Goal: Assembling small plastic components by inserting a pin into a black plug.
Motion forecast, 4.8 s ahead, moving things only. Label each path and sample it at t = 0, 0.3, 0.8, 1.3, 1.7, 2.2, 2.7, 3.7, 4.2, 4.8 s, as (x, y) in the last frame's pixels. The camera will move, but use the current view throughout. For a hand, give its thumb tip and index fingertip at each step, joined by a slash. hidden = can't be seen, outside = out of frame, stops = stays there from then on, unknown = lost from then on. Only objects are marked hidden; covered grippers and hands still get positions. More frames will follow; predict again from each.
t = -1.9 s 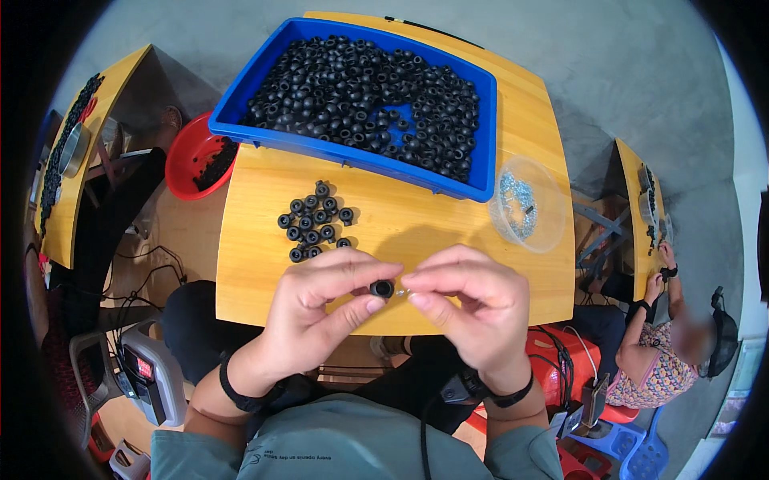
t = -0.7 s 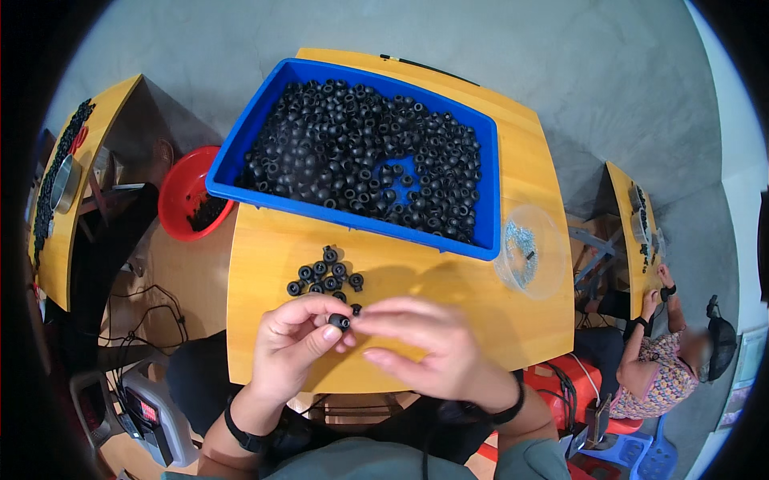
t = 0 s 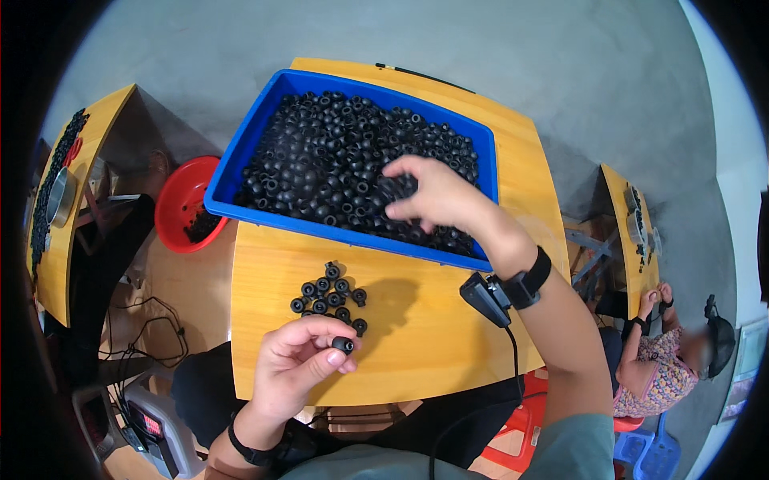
black round plastic plug: (342, 344) (338, 345) (339, 345) (325, 349) (310, 342) (318, 340) (323, 350) (338, 365) stops
small metal spring: (348, 347) (344, 348) (344, 347) (331, 351) (311, 343) (321, 340) (326, 350) (344, 366) (343, 370) (348, 364)
black plastic pin: hidden hidden hidden hidden hidden hidden (413, 256) (375, 344) (362, 354) (384, 361)
left hand: (342, 355)/(348, 334) (337, 356)/(342, 333) (336, 352)/(345, 329) (316, 357)/(333, 326) (293, 346)/(318, 326) (303, 343)/(325, 325) (307, 356)/(333, 332) (330, 371)/(349, 348) (323, 374)/(345, 355) (334, 373)/(348, 348)
right hand: (394, 222)/(393, 182) (429, 131)/(429, 121) (454, 197)/(452, 197) (458, 202)/(456, 198) (465, 182)/(464, 183) (426, 208)/(423, 198) (417, 259)/(412, 242) (368, 355)/(367, 331) (360, 362)/(352, 338) (381, 374)/(384, 352)

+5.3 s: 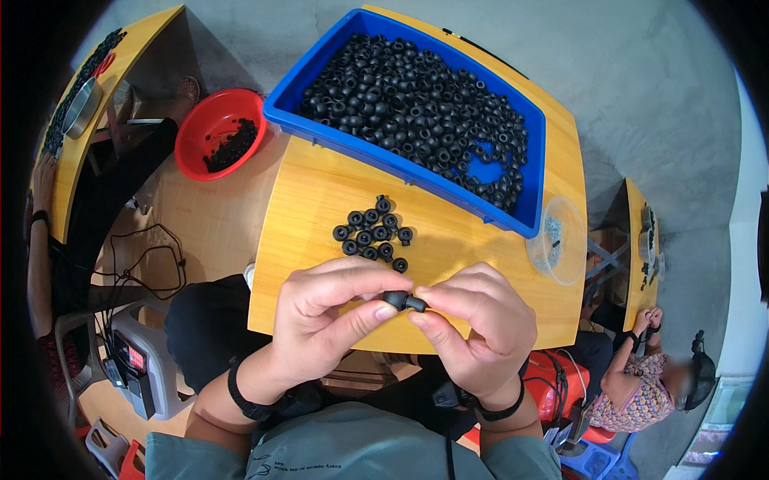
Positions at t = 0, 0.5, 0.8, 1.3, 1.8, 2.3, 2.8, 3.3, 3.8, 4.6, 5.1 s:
black round plastic plug: (395, 300) (401, 316) (400, 322) (402, 335) (406, 325) (390, 340) (409, 323) (413, 325) (333, 254) (322, 258) (322, 258)
black plastic pin: (416, 304) (419, 325) (416, 331) (416, 345) (418, 333) (421, 327) (424, 322) hidden hidden hidden hidden
left hand: (391, 310)/(403, 285) (404, 335)/(405, 310) (401, 337)/(412, 313) (408, 357)/(417, 337) (406, 345)/(422, 318) (435, 358)/(409, 338) (402, 333)/(409, 304) (408, 336)/(414, 311) (325, 269)/(323, 244) (335, 255)/(332, 236) (379, 288)/(373, 267)
right hand: (411, 313)/(429, 292) (418, 345)/(424, 324) (424, 344)/(428, 325) (427, 352)/(388, 330) (432, 338)/(392, 320) (407, 359)/(395, 359) (450, 320)/(384, 332) (441, 322)/(394, 332) (487, 292)/(462, 279) (536, 247)/(544, 246) (560, 236)/(562, 235)

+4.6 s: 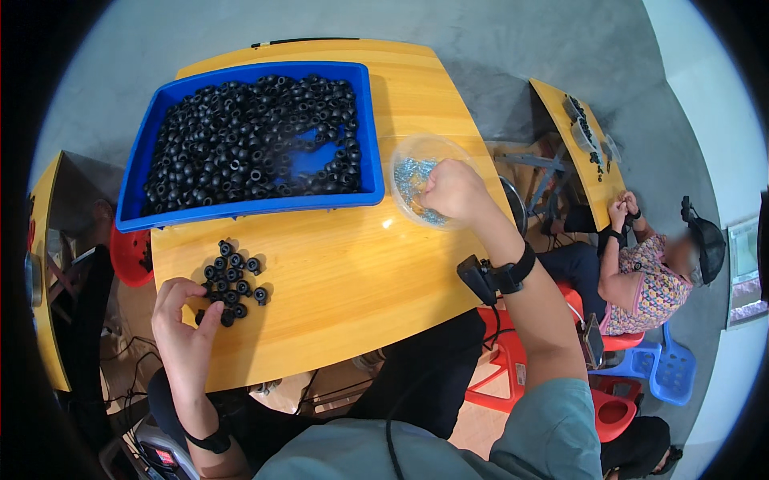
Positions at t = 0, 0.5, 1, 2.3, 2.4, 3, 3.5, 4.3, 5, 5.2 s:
black round plastic plug: hidden hidden hidden (271, 360) (274, 360) (238, 325) (224, 328) (208, 342) (217, 362) (221, 367)
small metal spring: hidden (437, 188) (438, 207) hidden hidden (242, 327) (227, 329) (212, 344) (221, 363) hidden
left hand: (211, 311)/(197, 298) (217, 333)/(203, 318) (307, 151)/(311, 139) (271, 368)/(277, 341) (273, 369)/(279, 342) (227, 331)/(246, 317) (213, 333)/(232, 316) (192, 346)/(214, 330) (206, 370)/(222, 343) (212, 379)/(230, 351)
right hand: (425, 201)/(437, 195) (437, 180)/(440, 177) (440, 203)/(441, 198) (289, 364)/(284, 356) (289, 363)/(286, 354) (292, 159)/(306, 165) (299, 157)/(297, 142) unknown

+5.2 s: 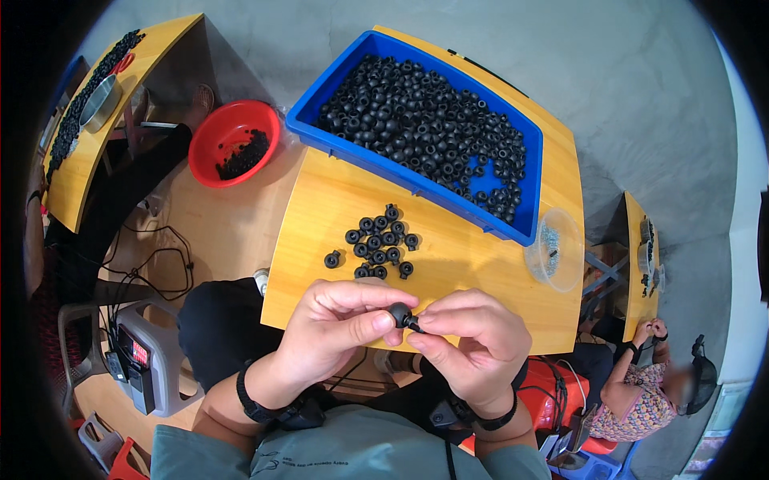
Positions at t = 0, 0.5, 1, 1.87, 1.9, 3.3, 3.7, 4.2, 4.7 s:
black round plastic plug: (399, 314) (398, 322) (412, 351) (415, 351) (415, 350) (405, 363) (407, 366) (409, 382) (375, 405)
black plastic pin: (415, 324) (408, 331) (415, 343) (425, 361) (425, 361) (417, 376) (419, 378) (414, 392) hidden
left hand: (387, 323)/(409, 304) (393, 331)/(406, 318) (403, 354)/(418, 345) (407, 362)/(426, 337) (408, 363)/(427, 335) (408, 383)/(421, 368) (407, 380)/(426, 369) (413, 421)/(443, 367) (399, 440)/(436, 390)
right hand: (406, 341)/(424, 323) (403, 342)/(420, 334) (421, 374)/(427, 366) (418, 374)/(436, 358) (417, 373)/(436, 358) (419, 390)/(392, 369) (420, 392)/(395, 369) (408, 412)/(399, 381) (364, 431)/(365, 375)

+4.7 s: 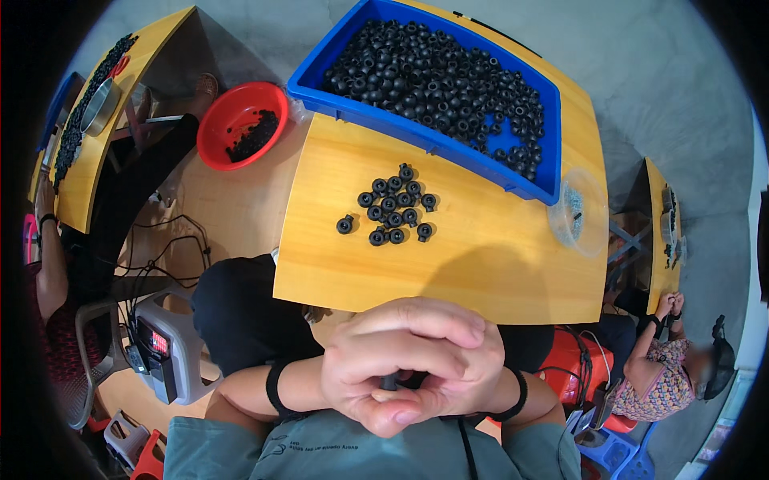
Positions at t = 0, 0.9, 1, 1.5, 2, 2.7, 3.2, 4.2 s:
black round plastic plug: (390, 382) (396, 375) (402, 364) (441, 268) hidden hidden hidden hidden
left hand: (416, 422)/(458, 364) (420, 415)/(480, 322) (421, 402)/(472, 305) (370, 249)/(340, 165) (414, 242)/(388, 170) (402, 240)/(378, 170) (402, 244)/(379, 172) (397, 240)/(397, 192)
right hand: (379, 412)/(380, 349) (386, 386)/(398, 355) (398, 371)/(419, 347) (431, 281)/(457, 279) (431, 269)/(441, 247) (558, 211)/(562, 213) (555, 211)/(559, 207) (560, 169)/(550, 162)

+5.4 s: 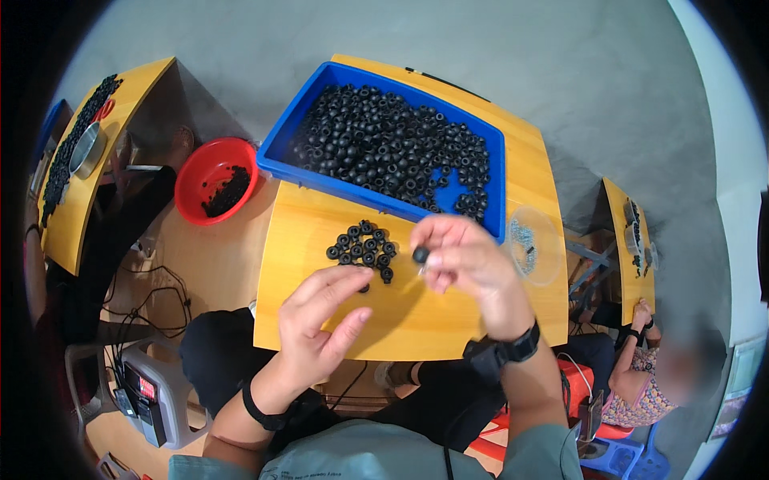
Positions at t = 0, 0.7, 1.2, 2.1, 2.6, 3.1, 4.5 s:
black round plastic plug: (421, 254) (351, 317) (348, 308) (368, 341) (376, 347) (372, 328) (366, 312)
small metal spring: (422, 270) (368, 332) (357, 322) hidden hidden (375, 330) (370, 313)
left hand: (366, 305)/(366, 275) (358, 333)/(353, 308) (335, 313)/(354, 303) (357, 339)/(378, 330) (367, 359)/(387, 343) (360, 331)/(375, 323) (350, 312)/(374, 303)
right hand: (430, 261)/(412, 247) (375, 319)/(357, 310) (365, 330)/(366, 321) (375, 353)/(367, 336) (386, 361)/(373, 347) (485, 178)/(487, 179) (412, 314)/(405, 299)

